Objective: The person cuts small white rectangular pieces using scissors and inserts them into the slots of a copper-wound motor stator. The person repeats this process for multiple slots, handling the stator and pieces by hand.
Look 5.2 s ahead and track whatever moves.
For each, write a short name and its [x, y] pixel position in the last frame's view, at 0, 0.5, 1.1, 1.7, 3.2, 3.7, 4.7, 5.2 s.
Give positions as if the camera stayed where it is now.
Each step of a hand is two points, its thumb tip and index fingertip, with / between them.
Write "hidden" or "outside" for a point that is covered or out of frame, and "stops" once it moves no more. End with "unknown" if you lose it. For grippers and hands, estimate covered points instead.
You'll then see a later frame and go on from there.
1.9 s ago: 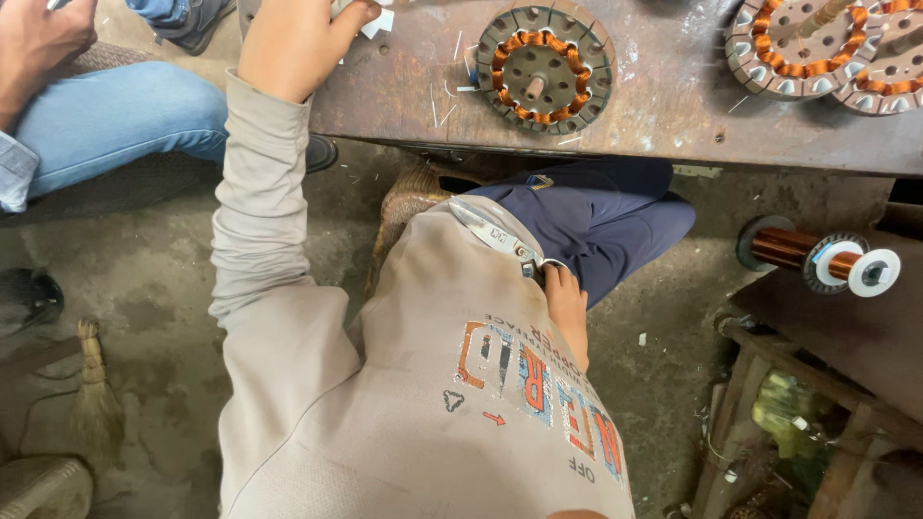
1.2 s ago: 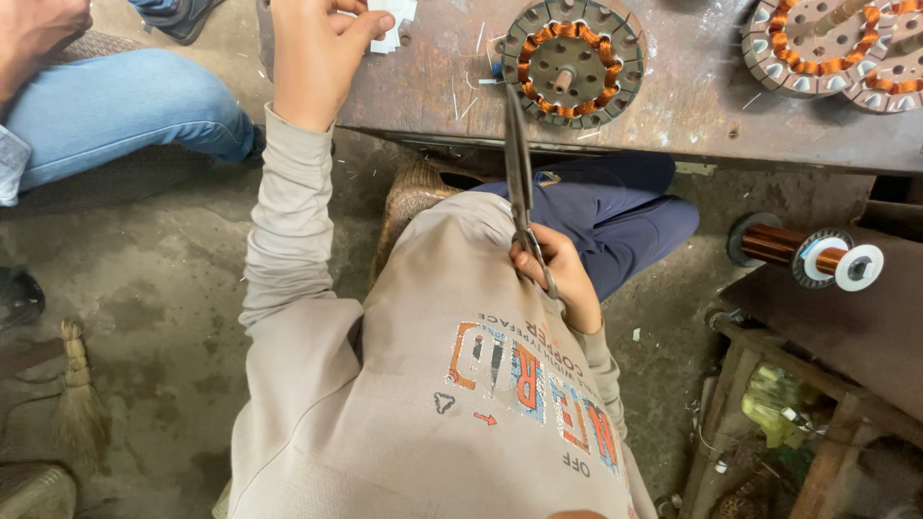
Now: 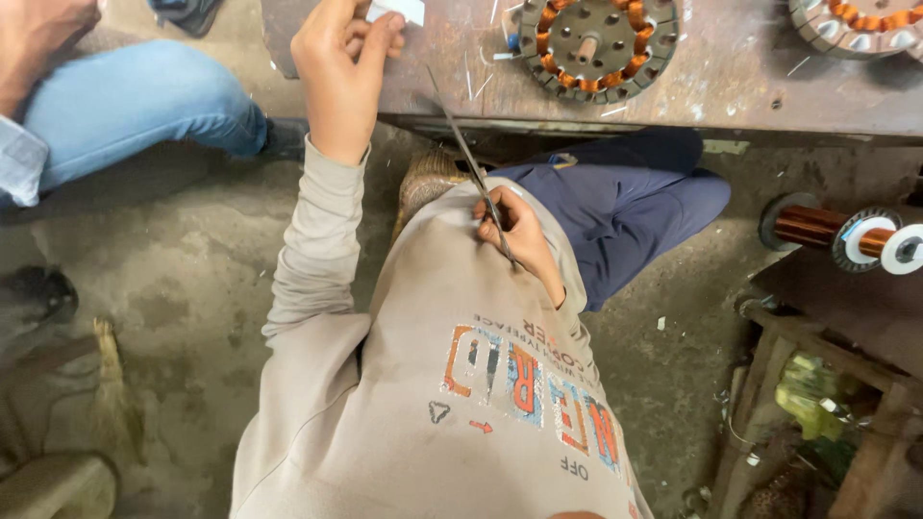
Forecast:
large metal scissors: [480, 185] [459, 201] [456, 167] [459, 167] [466, 182] [463, 206] stops
small white rectangular piece: [387, 12] [392, 76] [416, 89] [437, 98] [431, 75] [466, 134] [450, 147] [463, 143]
left hand: [399, 16]/[388, 10] [391, 89]/[395, 68] [412, 100]/[408, 75] [433, 103]/[429, 82] [440, 91]/[432, 63] [460, 139]/[461, 112] [452, 156]/[447, 132] [456, 142]/[443, 124]
right hand: [471, 225]/[479, 211] [461, 245]/[446, 237] [429, 206]/[464, 199] [430, 178]/[454, 184] [431, 220]/[455, 220] [426, 234]/[457, 243] [430, 239]/[457, 243] [433, 242]/[458, 242]

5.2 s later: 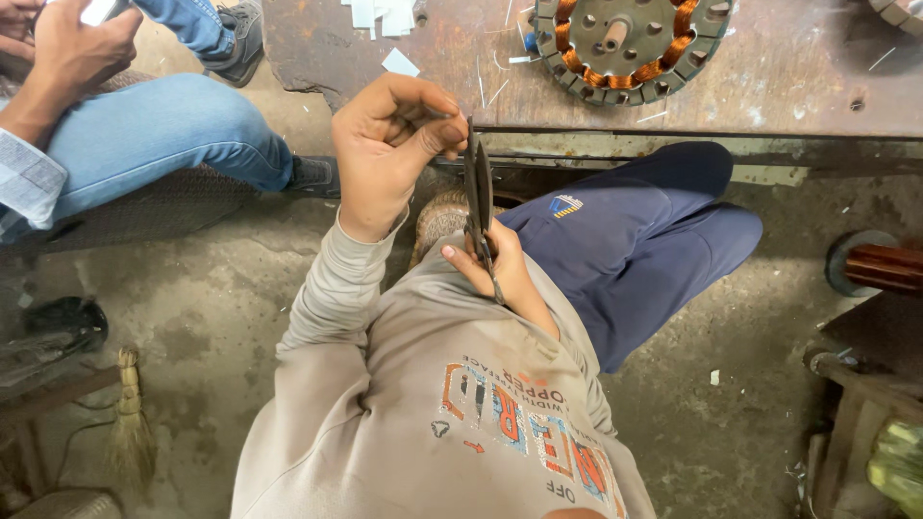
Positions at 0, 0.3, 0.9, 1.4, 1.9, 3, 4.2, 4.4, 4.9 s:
large metal scissors: [479, 216] [480, 220] [488, 227] [568, 307] [546, 299] stops
copper-wound motor stator: [629, 24] [629, 24] [629, 24] [629, 24] [629, 24] [629, 24] [629, 24] [659, 40] [656, 114]
small white rectangular piece: [464, 130] [468, 119] [488, 150] [485, 147] [605, 205] [602, 240] [676, 0] outside [683, 128]
left hand: [456, 128]/[443, 109] [469, 132]/[463, 101] [482, 157]/[475, 136] [474, 152]/[466, 133] [582, 211]/[589, 190] [584, 243]/[587, 232] outside outside [660, 116]/[689, 65]
right hand: [447, 251]/[474, 252] [447, 251]/[474, 253] [459, 244]/[476, 253] [574, 344]/[608, 333] [613, 225]/[620, 215] [610, 245]/[618, 240] [661, 17]/[687, 11] outside [675, 125]/[707, 124]

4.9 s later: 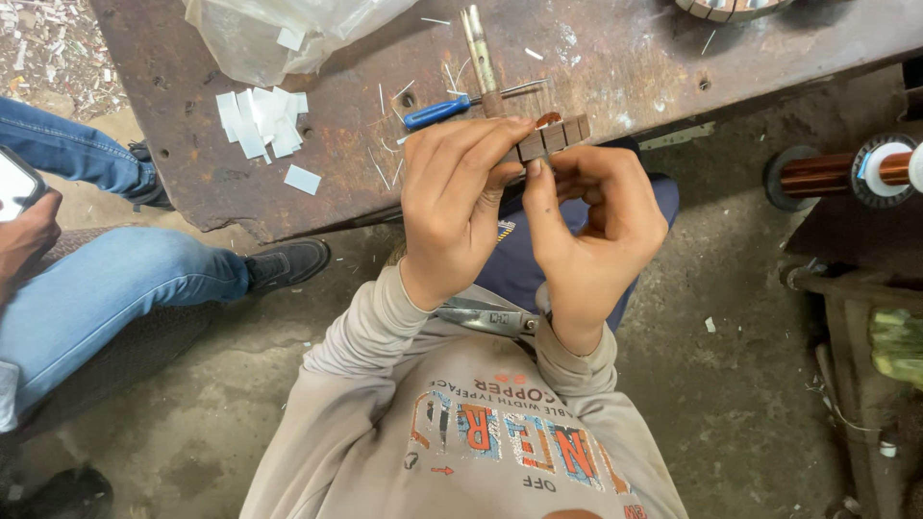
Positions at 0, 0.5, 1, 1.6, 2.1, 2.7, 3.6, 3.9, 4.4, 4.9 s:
large metal scissors: [508, 321] [508, 321] [508, 321] [508, 321] [508, 321] [508, 321] [529, 325] [526, 323] [484, 300] [406, 253]
copper-wound motor stator: [531, 144] [504, 152] [502, 179] [489, 176] [486, 175] [478, 83] [472, 101] stops
small white rectangular piece: [542, 163] [516, 175] [514, 186] [512, 197] [508, 196] hidden hidden hidden hidden hidden
small white rectangular piece: [301, 179] [301, 179] [301, 179] [301, 179] [301, 179] [301, 179] [327, 185] [324, 198] [318, 215] [357, 219]
left hand: [516, 163]/[515, 122] [518, 187]/[493, 130] [511, 202]/[496, 158] [508, 218]/[491, 189] [504, 215]/[488, 189] [472, 93]/[422, 33] [336, 192]/[320, 173] [325, 205]/[316, 195] [326, 222]/[309, 204] [356, 226]/[345, 209]
right hand: [535, 162]/[560, 154] [517, 174]/[549, 125] [512, 189]/[530, 156] [511, 226]/[539, 194] [513, 212]/[534, 197] [505, 64]/[520, 20] [579, 365]/[574, 333] [572, 369]/[573, 345] [505, 368]/[514, 317] [398, 314]/[421, 280]

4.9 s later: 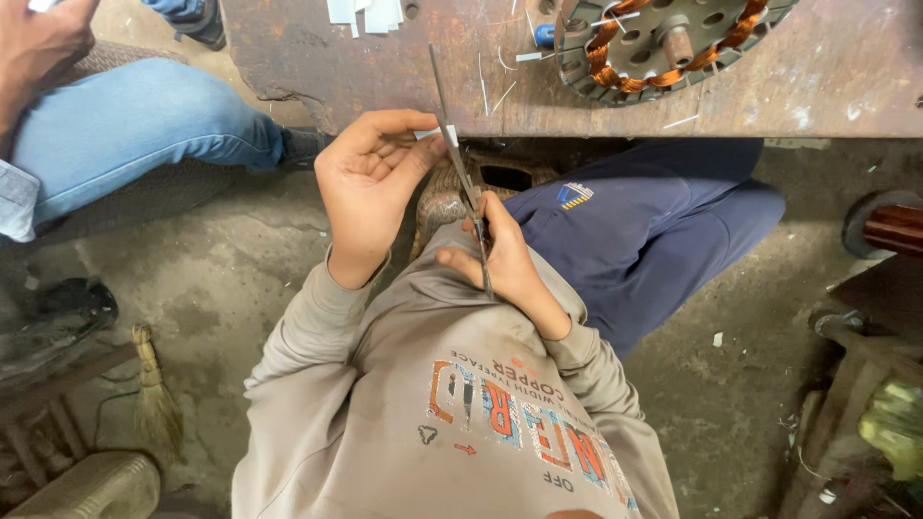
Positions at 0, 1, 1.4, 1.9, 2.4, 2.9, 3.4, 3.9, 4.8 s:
large metal scissors: [466, 187] [465, 193] [467, 186] [471, 199] stops
small white rectangular piece: [438, 136] [446, 167] [439, 161] [406, 126] [427, 111] [437, 121] [394, 118] [424, 101] [418, 107]
left hand: [435, 143]/[428, 119] [443, 175]/[440, 156] [448, 176]/[439, 148] [421, 136]/[413, 117] [427, 120]/[413, 85] [437, 134]/[424, 107] [429, 138]/[409, 80] [436, 117]/[422, 83] [404, 94]/[396, 75]
right hand: [438, 253]/[473, 222] [439, 227]/[467, 210] [446, 221]/[484, 231] [452, 255]/[471, 234] [454, 265]/[468, 244] [454, 253]/[481, 257] [455, 242]/[481, 248] stops

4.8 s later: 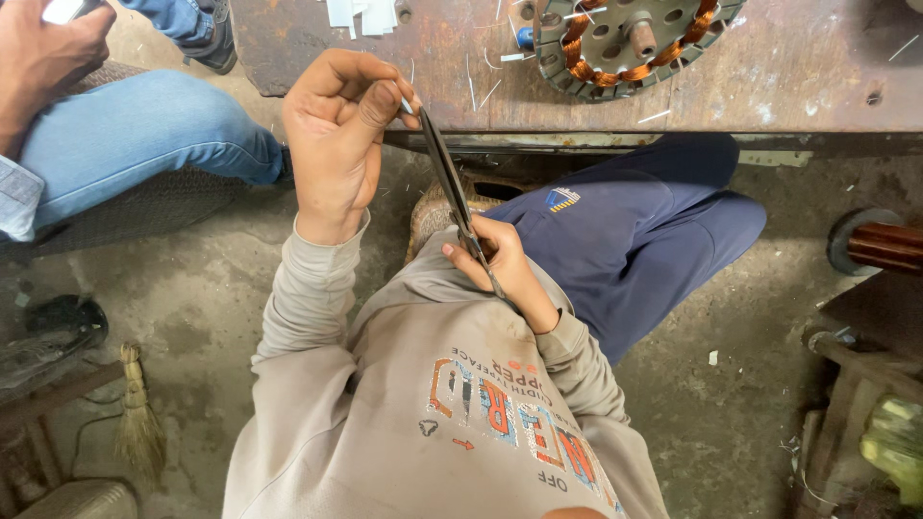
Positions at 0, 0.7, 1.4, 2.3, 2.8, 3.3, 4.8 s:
large metal scissors: [459, 211] [473, 215] [491, 233] [528, 285] stops
copper-wound motor stator: [632, 26] [632, 26] [632, 26] [632, 26] [632, 26] [632, 26] [637, 118]
small white rectangular piece: [407, 105] [452, 123] [405, 101] [591, 229] [578, 220] [546, 135] [649, 146]
left hand: [393, 91]/[385, 74] [445, 126]/[437, 96] [401, 103]/[386, 81] [572, 234]/[585, 220] [569, 225]/[554, 223] [527, 124]/[532, 115] [640, 155]/[644, 86]
right hand: [447, 249]/[465, 252] [446, 254]/[472, 253] [486, 273]/[528, 276] [596, 242]/[604, 232] [586, 219]/[593, 214] [559, 135]/[577, 105] [654, 142]/[707, 105]

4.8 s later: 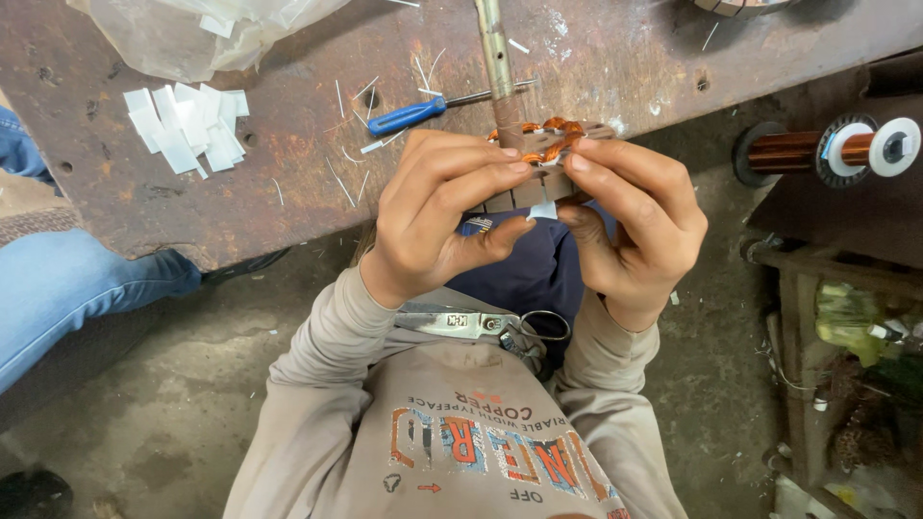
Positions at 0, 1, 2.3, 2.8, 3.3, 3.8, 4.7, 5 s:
large metal scissors: [483, 324] [483, 324] [494, 319] [405, 286] [374, 244] [377, 245] stops
copper-wound motor stator: [528, 167] [516, 171] [461, 77] stops
small white rectangular piece: [542, 211] [520, 186] hidden hidden hidden hidden hidden hidden
small white rectangular piece: hidden hidden [209, 129] [176, 174] [303, 213] [319, 209] [300, 219] [283, 190]
left hand: [537, 219]/[515, 168] [520, 223]/[492, 181] [212, 126]/[188, 129] [193, 180]/[162, 158] [304, 220]/[289, 200] [311, 223]/[296, 207] [316, 223]/[296, 203] [291, 201]/[269, 179]
right hand: [548, 198]/[580, 159] [537, 179]/[553, 178] [526, 355]/[534, 333] [424, 360]/[433, 300] [359, 317]/[396, 269] [363, 282]/[384, 263] [370, 288]/[395, 272] [377, 304]/[391, 281]

